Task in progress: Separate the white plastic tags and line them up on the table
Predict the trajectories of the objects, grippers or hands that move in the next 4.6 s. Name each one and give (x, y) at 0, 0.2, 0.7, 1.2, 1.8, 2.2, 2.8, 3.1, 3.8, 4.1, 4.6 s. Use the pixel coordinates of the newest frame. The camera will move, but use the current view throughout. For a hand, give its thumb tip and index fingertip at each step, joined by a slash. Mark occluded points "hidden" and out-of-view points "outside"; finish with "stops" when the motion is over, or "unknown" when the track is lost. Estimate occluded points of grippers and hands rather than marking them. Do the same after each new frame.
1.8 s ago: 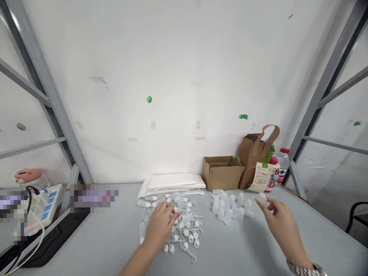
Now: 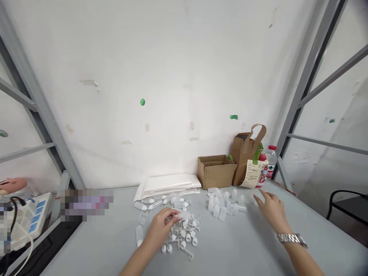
small translucent plastic bottle: (182, 216) (185, 218) (180, 217) (175, 215) (183, 220) (184, 220) (185, 219) (191, 217) (187, 218) (188, 219) (187, 222)
white plastic cap with loop: hidden hidden hidden hidden (178, 218) (178, 217) (179, 220) (185, 224) (180, 218) stops
left hand: (177, 217)/(181, 217) (178, 218)/(182, 219) (177, 216)/(179, 215) (178, 216)/(180, 217) (178, 212)/(180, 214) (177, 212)/(176, 226) (180, 215)/(179, 231) (182, 222)/(177, 224) (180, 213)/(177, 228) (180, 214)/(176, 230) (179, 216)/(176, 233)
right hand: (254, 196)/(255, 191) (257, 201)/(256, 199) (246, 204)/(251, 206) (246, 203)/(245, 191) (182, 220)/(183, 225) (185, 220)/(187, 223) (192, 207)/(194, 216) (193, 203)/(197, 215) (186, 217)/(185, 218) (186, 218)/(185, 220) (186, 220)/(180, 220)

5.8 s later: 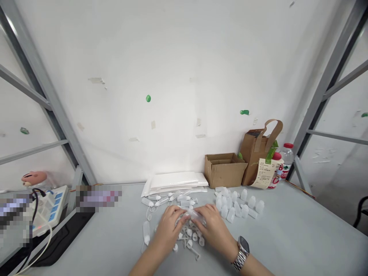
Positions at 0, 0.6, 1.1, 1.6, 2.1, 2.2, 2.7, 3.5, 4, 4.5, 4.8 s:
small translucent plastic bottle: (194, 214) (189, 221) (215, 194) (240, 194) (241, 196) (241, 196) (242, 197) hidden hidden hidden hidden
white plastic cap with loop: (186, 213) (178, 209) (172, 204) hidden hidden hidden hidden hidden hidden hidden hidden
left hand: (186, 215)/(189, 213) (180, 209)/(182, 220) (169, 205)/(170, 201) (163, 205)/(162, 200) (163, 204)/(162, 200) (163, 204)/(162, 200) (162, 205)/(162, 200) (187, 221)/(189, 215) (181, 208)/(182, 221) (175, 205)/(178, 215) (171, 200)/(174, 202)
right hand: (195, 218)/(193, 213) (193, 226)/(191, 227) (213, 195)/(214, 193) (239, 192)/(241, 196) (242, 196)/(241, 196) (241, 195)/(241, 197) (240, 195)/(242, 197) (193, 219)/(190, 212) (197, 210)/(196, 218) (194, 214)/(193, 218) (197, 210)/(197, 218)

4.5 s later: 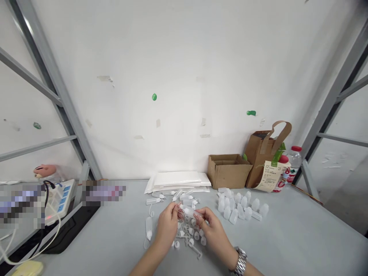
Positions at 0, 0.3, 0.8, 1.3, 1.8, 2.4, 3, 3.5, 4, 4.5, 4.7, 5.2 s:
small translucent plastic bottle: (190, 212) (196, 215) (194, 219) (193, 219) (194, 220) (193, 218) (193, 217) (195, 210) (198, 211) (209, 199) (243, 188) (239, 199)
white plastic cap with loop: (183, 209) (189, 211) (189, 218) hidden hidden (186, 216) (187, 215) (185, 208) (183, 208) (180, 208) (181, 207) hidden
left hand: (178, 203)/(180, 213) (174, 199)/(176, 200) (190, 214)/(188, 226) (188, 212)/(185, 226) (189, 212)/(186, 226) (188, 207)/(186, 224) (189, 209)/(185, 226) (190, 213)/(191, 217) (187, 207)/(183, 220) (181, 203)/(178, 216) (181, 206)/(179, 215) (169, 199)/(164, 183)
right hand: (196, 214)/(195, 217) (200, 210)/(199, 217) (198, 214)/(195, 220) (197, 216)/(191, 218) (199, 220)/(191, 216) (202, 221)/(192, 217) (198, 221)/(190, 215) (202, 216)/(194, 208) (207, 213)/(197, 209) (222, 200)/(210, 194) (236, 186)/(236, 183) (238, 197)/(238, 199)

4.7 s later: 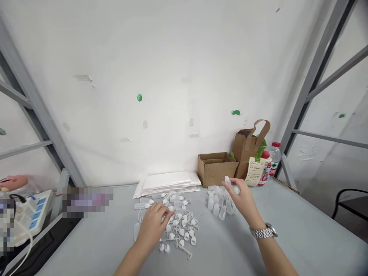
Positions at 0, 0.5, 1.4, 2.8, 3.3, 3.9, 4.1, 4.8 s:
small translucent plastic bottle: (231, 185) (228, 196) (229, 198) hidden hidden hidden hidden hidden
small translucent plastic bottle: (140, 206) (140, 206) (143, 204) (171, 204) (168, 202) (167, 205) (179, 215) (182, 215)
white plastic cap with loop: (147, 205) (148, 205) (150, 203) (180, 204) (173, 199) (173, 201) (186, 215) (188, 216)
left hand: (172, 208)/(170, 217) (159, 201)/(154, 186) (145, 206)/(145, 205) (168, 201)/(169, 200) (167, 200)/(167, 199) (169, 201)/(171, 201) (179, 210)/(181, 210) (182, 211)/(182, 209)
right hand: (225, 183)/(225, 181) (228, 194)/(228, 196) (230, 198)/(229, 199) (188, 217)/(187, 200) (194, 206)/(193, 204) (199, 203)/(200, 197) (195, 208)/(196, 217) (193, 211)/(196, 224)

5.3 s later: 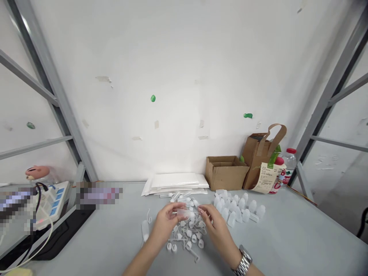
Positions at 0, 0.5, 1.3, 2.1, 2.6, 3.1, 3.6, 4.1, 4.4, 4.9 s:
small translucent plastic bottle: (183, 213) (189, 220) (190, 219) (189, 219) (182, 211) (183, 209) (181, 206) (199, 207) (236, 201) (230, 207)
white plastic cap with loop: (192, 215) (195, 222) (197, 222) (197, 220) (195, 214) (195, 214) (200, 207) hidden hidden hidden
left hand: (186, 216)/(184, 206) (188, 223)/(191, 217) (188, 222)/(191, 216) (187, 220)/(190, 214) (183, 208)/(182, 208) (179, 208)/(179, 205) (182, 209)/(180, 205) (186, 216)/(189, 211) (178, 213)/(184, 209) (175, 216)/(179, 212)
right hand: (201, 210)/(199, 216) (195, 214)/(199, 230) (196, 212)/(200, 228) (197, 214)/(199, 226) (197, 215)/(195, 204) (201, 211)/(201, 221) (202, 209)/(197, 202) (206, 203)/(204, 206) (233, 194)/(233, 198) (230, 203)/(228, 208)

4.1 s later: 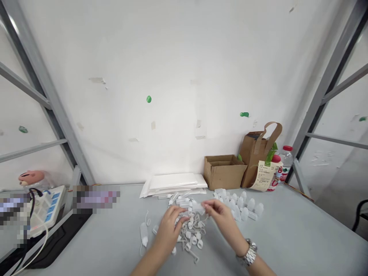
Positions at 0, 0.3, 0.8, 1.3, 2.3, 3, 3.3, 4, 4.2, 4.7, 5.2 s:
small translucent plastic bottle: (197, 207) (234, 199) (228, 206) hidden hidden hidden hidden hidden hidden hidden hidden
small translucent plastic bottle: hidden hidden hidden (179, 209) (188, 214) (192, 213) (193, 214) (194, 220) stops
left hand: (184, 217)/(188, 211) (177, 214)/(183, 210) (174, 217)/(177, 213) (174, 213)/(181, 205) (181, 211)/(184, 212) (183, 206)/(183, 222) (177, 209)/(179, 220) (186, 215)/(184, 230) stops
right hand: (205, 203)/(203, 206) (231, 193)/(231, 197) (228, 202)/(227, 207) (226, 193)/(224, 190) (197, 211)/(193, 216) (198, 211)/(195, 213) (202, 206)/(201, 216) (195, 218)/(192, 218) (195, 215)/(191, 219) (195, 219)/(190, 216) (195, 218)/(188, 218)

